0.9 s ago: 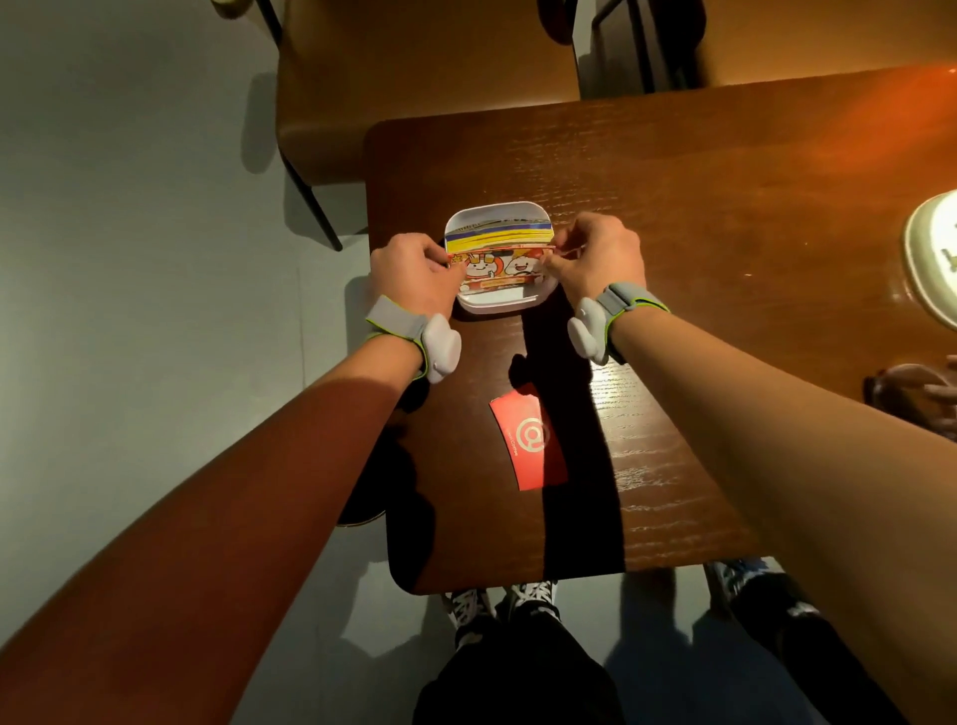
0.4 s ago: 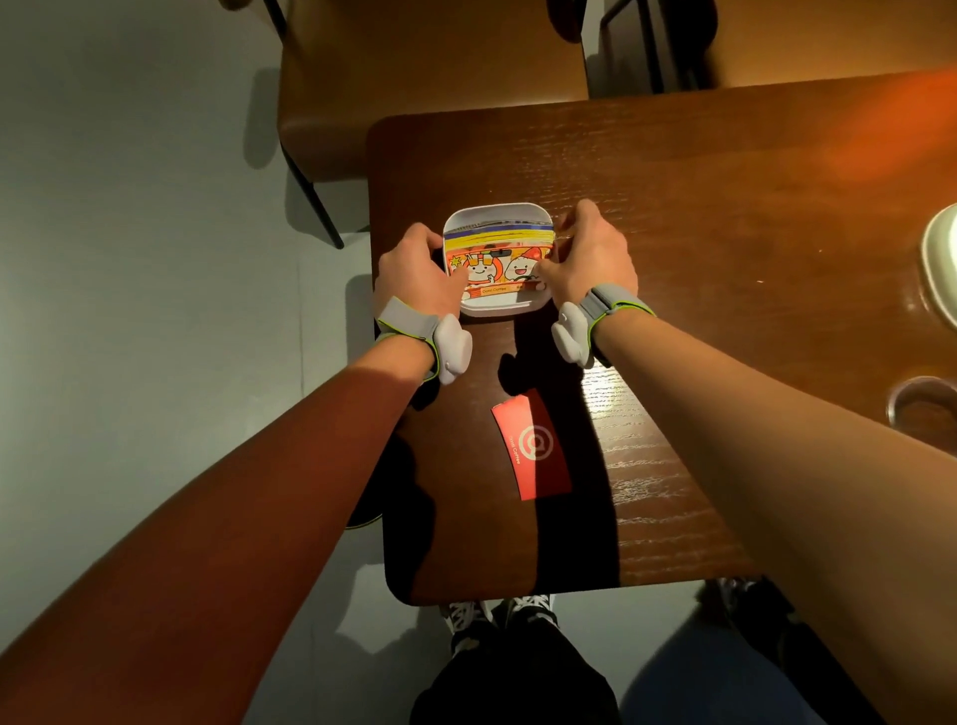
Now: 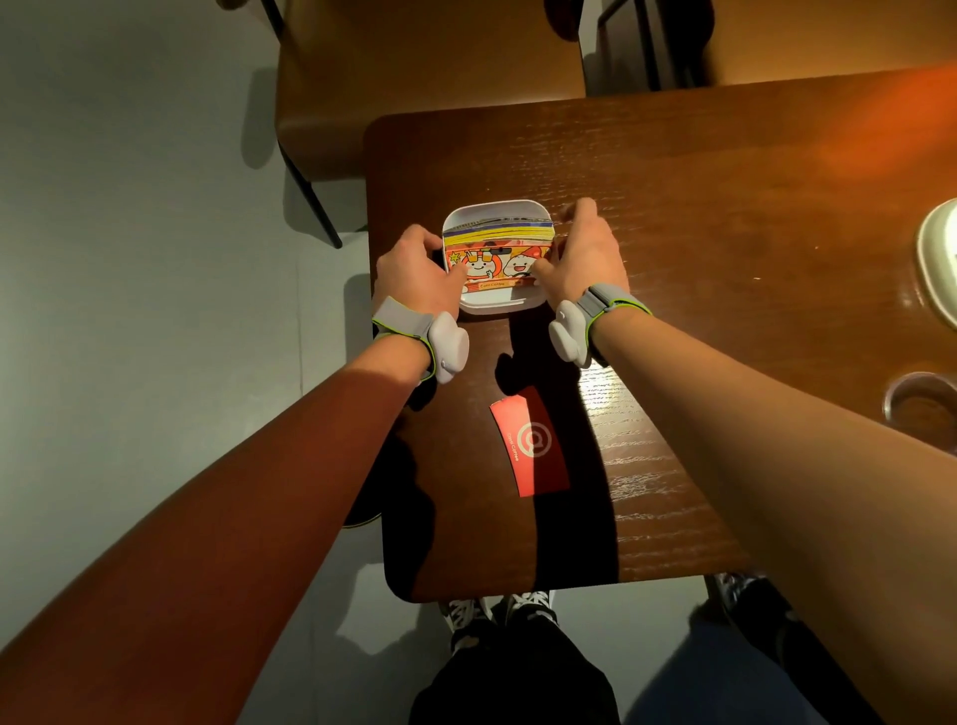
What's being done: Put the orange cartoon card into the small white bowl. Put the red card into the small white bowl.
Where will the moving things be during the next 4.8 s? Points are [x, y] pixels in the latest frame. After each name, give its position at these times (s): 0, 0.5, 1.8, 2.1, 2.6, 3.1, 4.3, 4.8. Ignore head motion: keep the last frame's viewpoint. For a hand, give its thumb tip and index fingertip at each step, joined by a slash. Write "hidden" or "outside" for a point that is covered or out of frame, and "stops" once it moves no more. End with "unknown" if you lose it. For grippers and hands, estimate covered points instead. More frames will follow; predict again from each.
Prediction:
red card with @ logo: [531, 441] [531, 441] [534, 437] [526, 408] [512, 314] [506, 263] [501, 272] [485, 288]
small white bowl: [498, 257] [498, 257] [498, 257] [498, 257] [498, 257] [498, 257] [501, 264] [484, 282]
left hand: [466, 260]/[440, 247] [446, 260]/[424, 269] [507, 388]/[507, 387] [465, 386]/[482, 382] [458, 318]/[453, 316] [451, 252]/[446, 253] [453, 254]/[447, 265] [449, 278]/[425, 282]
right hand: [530, 261]/[558, 220] [531, 260]/[571, 234] [565, 466]/[574, 467] [579, 426]/[568, 431] [574, 297]/[569, 298] [561, 252]/[568, 245] [543, 267]/[566, 253] [525, 289]/[549, 286]

